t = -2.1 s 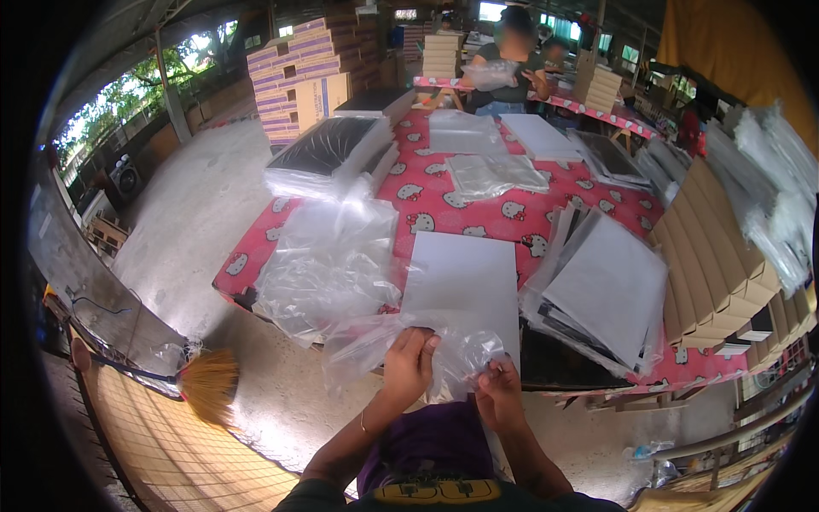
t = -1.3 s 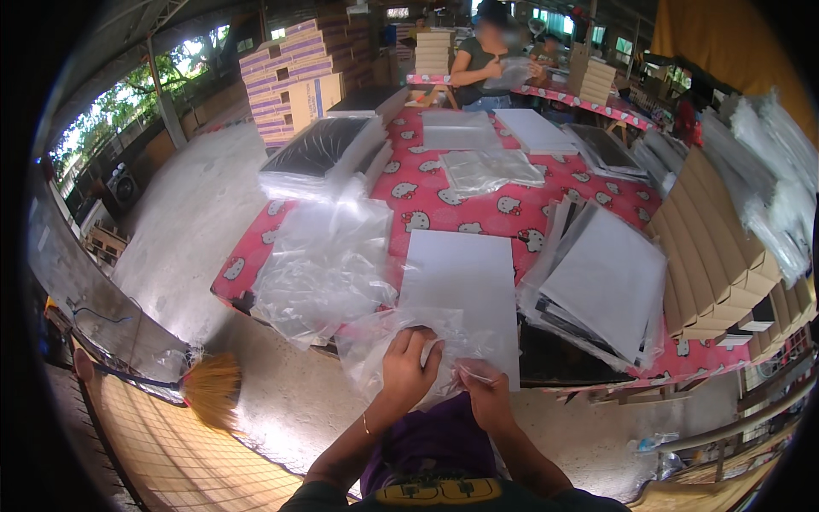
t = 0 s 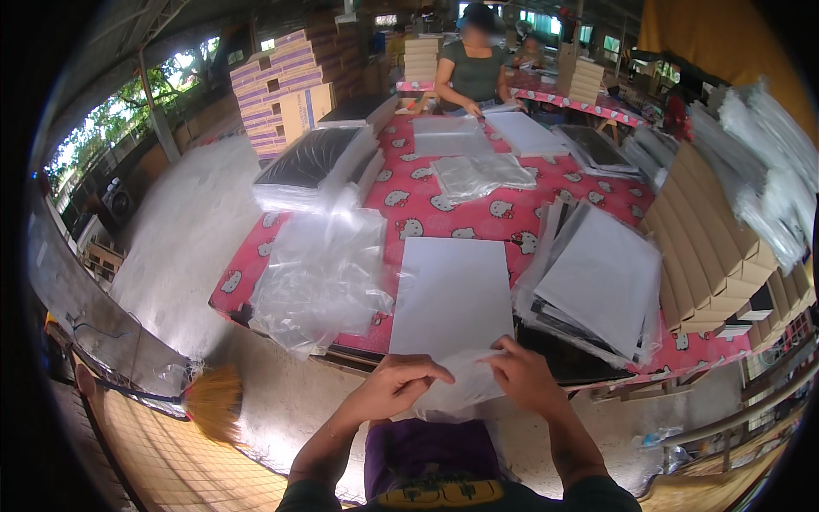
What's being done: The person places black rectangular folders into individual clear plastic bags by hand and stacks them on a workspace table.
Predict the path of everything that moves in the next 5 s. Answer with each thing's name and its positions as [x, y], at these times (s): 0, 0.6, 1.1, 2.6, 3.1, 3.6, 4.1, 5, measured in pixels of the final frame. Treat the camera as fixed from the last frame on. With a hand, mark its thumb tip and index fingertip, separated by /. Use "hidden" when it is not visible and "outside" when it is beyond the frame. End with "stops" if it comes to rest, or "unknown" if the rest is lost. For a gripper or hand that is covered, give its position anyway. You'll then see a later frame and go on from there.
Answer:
clear plastic bag: [458, 384] [449, 386] [449, 391] [452, 385] [451, 399] [444, 406] [448, 258] [462, 244]
black folder with white back: [452, 305] [452, 305] [452, 305] [453, 312] [453, 317] [448, 337] [451, 255] [468, 238]
left hand: [428, 386]/[451, 373] [376, 369]/[372, 375] [385, 348]/[399, 359] [379, 380]/[390, 364] [387, 393]/[388, 377] [357, 393]/[362, 384] [355, 292]/[355, 272] [388, 330]/[398, 327]
right hand: [498, 373]/[488, 365] [530, 378]/[520, 368] [519, 372]/[509, 372] [526, 399]/[518, 384] [514, 397]/[521, 373] [533, 397]/[531, 372] [537, 297]/[536, 281] [524, 337]/[522, 334]

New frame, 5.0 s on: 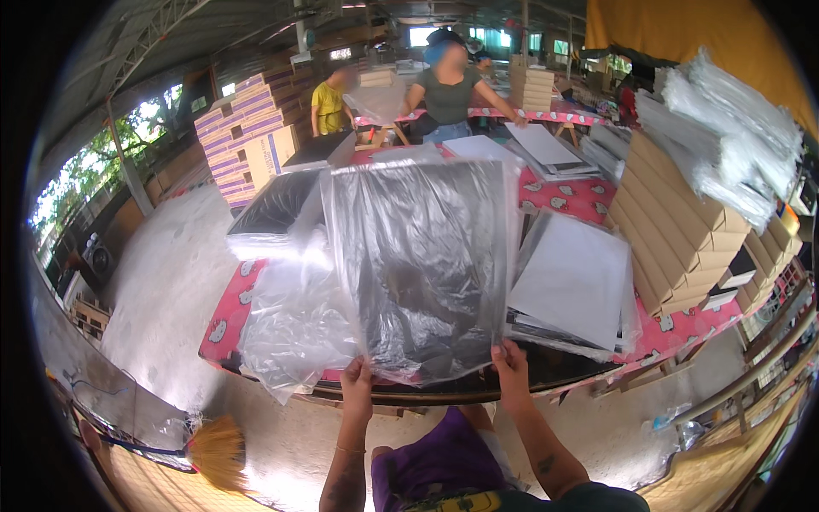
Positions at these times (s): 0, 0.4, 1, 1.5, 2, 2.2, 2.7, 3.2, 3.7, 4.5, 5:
clear plastic bag: [425, 269] [512, 239] [576, 278] [572, 272] [571, 268] [567, 268] [564, 268] [563, 267] [558, 266] [535, 266] [503, 241]
black folder with white back: [425, 262] [511, 239] [576, 276] [573, 270] [572, 266] [568, 266] [565, 266] [563, 265] [558, 264] [535, 263] [502, 239]
stack of bagged folders: [573, 284] [573, 284] [573, 284] [573, 284] [582, 283] [582, 283] [577, 284] [578, 284] [567, 279] [541, 288] [506, 257]
left hand: [368, 361]/[377, 357] [420, 310]/[421, 310] [496, 299]/[499, 302] [490, 297]/[490, 292] [547, 338]/[556, 316] [547, 330]/[554, 315] [547, 330]/[554, 315] [548, 330]/[552, 316] [508, 267]/[486, 260] [504, 281]/[494, 290] [456, 302]/[442, 283]
right hand: [500, 347]/[499, 344] [568, 319]/[566, 312] [602, 341]/[616, 320] [619, 336]/[626, 322] [625, 328]/[628, 321] [625, 356]/[627, 349] [613, 356]/[616, 351] [617, 362]/[620, 364] [615, 274]/[620, 281] [590, 268]/[579, 271] [574, 257]/[573, 252]

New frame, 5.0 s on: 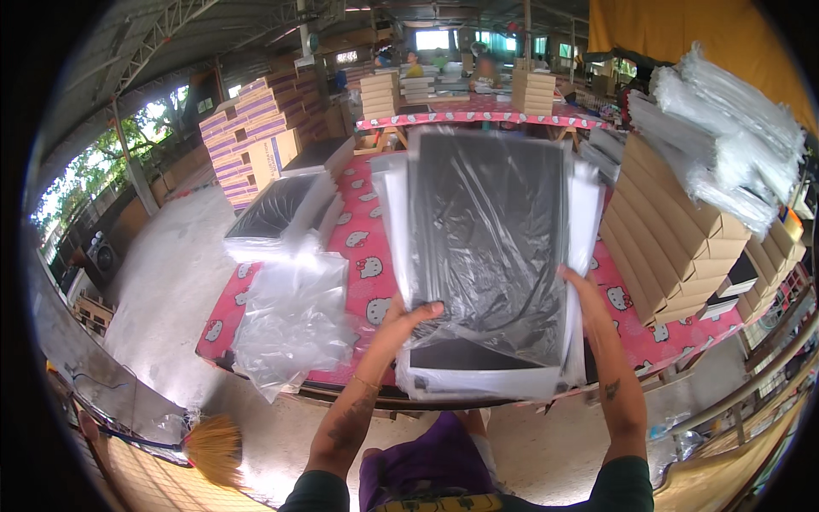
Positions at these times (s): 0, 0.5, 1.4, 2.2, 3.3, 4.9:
clear plastic bag: [489, 250] [477, 282] [465, 282] [477, 288] [485, 306] [464, 334]
black folder with white back: [489, 247] [477, 278] [466, 280] [477, 284] [485, 304] [464, 331]
stack of bagged folders: [486, 266] [477, 258] [466, 262] [478, 268] [479, 279] [464, 306]
left hand: [438, 309]/[427, 290] [421, 279]/[411, 248] [310, 133]/[333, 107] [474, 235]/[456, 165] [427, 312]/[413, 282] [442, 182]/[437, 156]
right hand: [562, 267]/[564, 262] [546, 265]/[552, 241] [496, 236]/[499, 155] [503, 223]/[505, 140] [488, 263]/[503, 197] [494, 314]/[499, 243]

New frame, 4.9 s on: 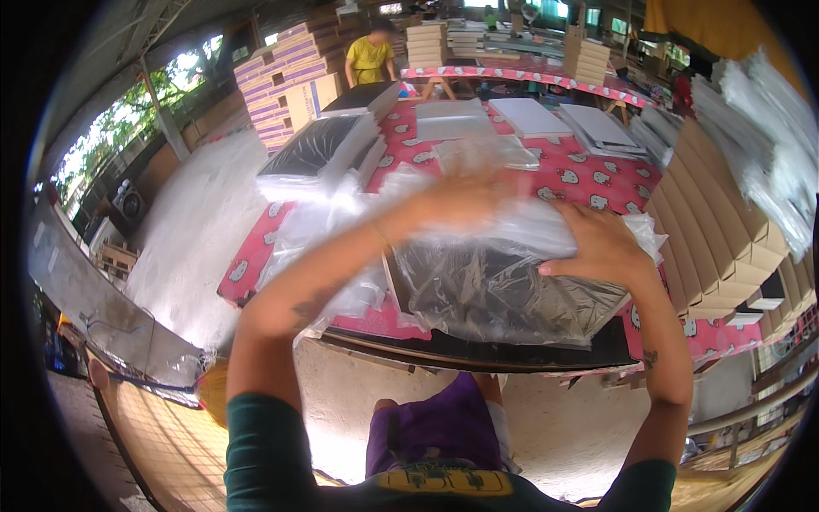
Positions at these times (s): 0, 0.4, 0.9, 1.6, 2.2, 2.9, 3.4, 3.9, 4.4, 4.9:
clear plastic bag: [509, 292] [509, 298] [502, 297] [483, 283] [485, 289] [491, 302] [499, 300] [511, 303] [474, 188] [316, 121]
black folder with white back: [509, 289] [509, 295] [505, 293] [484, 282] [484, 287] [490, 299] [499, 300] [511, 303] [474, 188] [316, 121]
stack of bagged folders: [512, 262] [512, 265] [500, 258] [483, 257] [485, 260] [493, 263] [503, 258] [513, 257] [473, 189] [314, 132]
left hand: [512, 123]/[503, 97] [533, 207]/[521, 180] [387, 247]/[390, 257] [420, 319]/[418, 316] [382, 244]/[369, 223] [400, 249]/[403, 199] [412, 264]/[408, 227] [411, 267]/[411, 252] [390, 152]/[390, 170] [271, 111]/[266, 141]
right hand: [545, 274]/[557, 200] [547, 273]/[561, 201] [548, 269]/[560, 201] [550, 268]/[558, 199] [551, 272]/[560, 202] [546, 280]/[564, 220] [632, 269]/[657, 186] [621, 300]/[617, 287] [585, 201]/[579, 213] [378, 103]/[382, 129]

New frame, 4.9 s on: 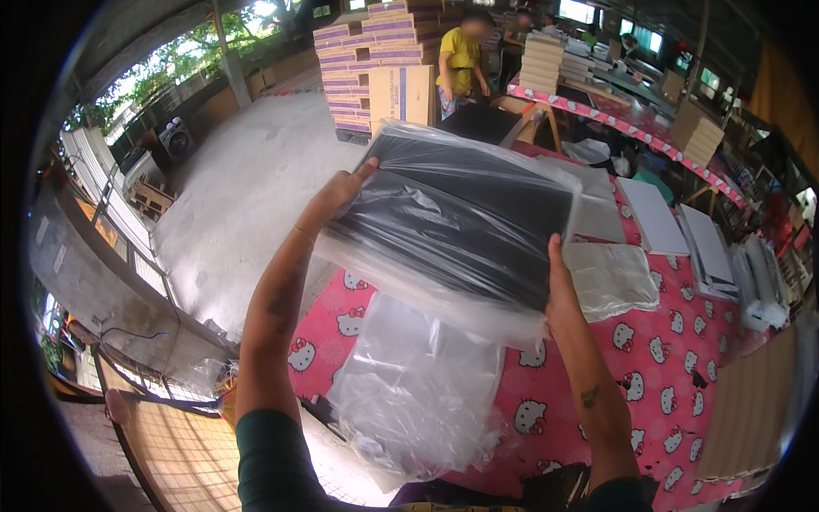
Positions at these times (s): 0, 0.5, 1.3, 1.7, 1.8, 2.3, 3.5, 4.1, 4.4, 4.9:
clear plastic bag: [454, 218] [436, 204] [435, 184] stops
black folder with white back: [454, 218] [436, 204] [435, 184] stops
stack of bagged folders: [448, 233] [432, 215] [441, 209] stops
left hand: [375, 160]/[358, 193] [376, 160]/[363, 177] [366, 297]/[367, 289] [513, 492]/[528, 482] [542, 505]/[558, 494] outside/[647, 497] outside/[647, 496] outside/[657, 500] outside outside
right hand: [558, 234]/[537, 248] [494, 213]/[486, 227] [545, 330]/[533, 331] [659, 472]/[645, 459] [677, 498]/[666, 488] unknown

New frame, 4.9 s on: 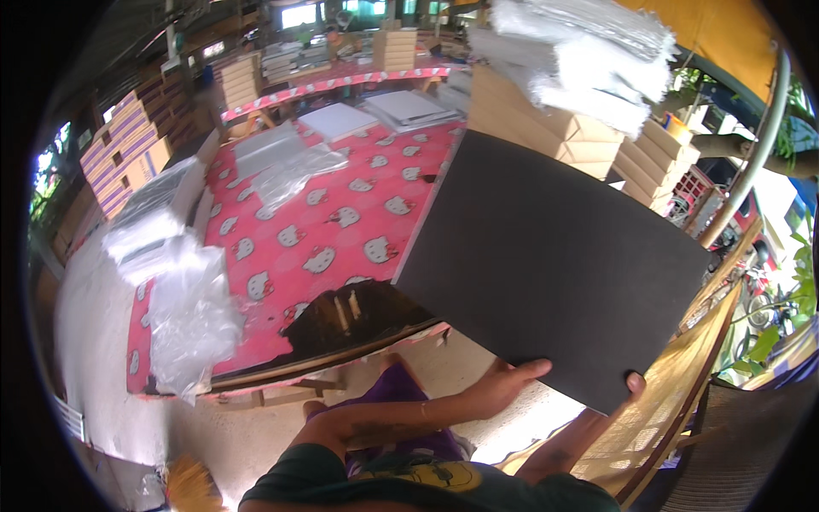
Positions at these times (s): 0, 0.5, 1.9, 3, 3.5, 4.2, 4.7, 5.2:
stack of unbagged black folders: [550, 262] [218, 207] [241, 198] [240, 211] [242, 223] [163, 216] [193, 253] [175, 226]
left hand: [544, 363]/[548, 343] [282, 320]/[269, 291] [211, 277]/[177, 286] [217, 297]/[182, 294] [219, 303]/[185, 303] [174, 342]/[180, 313] [218, 353]/[228, 322] [213, 343]/[224, 309]
right hand: [631, 381]/[629, 336] [431, 220]/[467, 150] [323, 231]/[302, 229] [310, 259]/[294, 253] [311, 272]/[296, 266] [276, 240]/[300, 213] [271, 274]/[298, 233] [268, 266]/[307, 211]

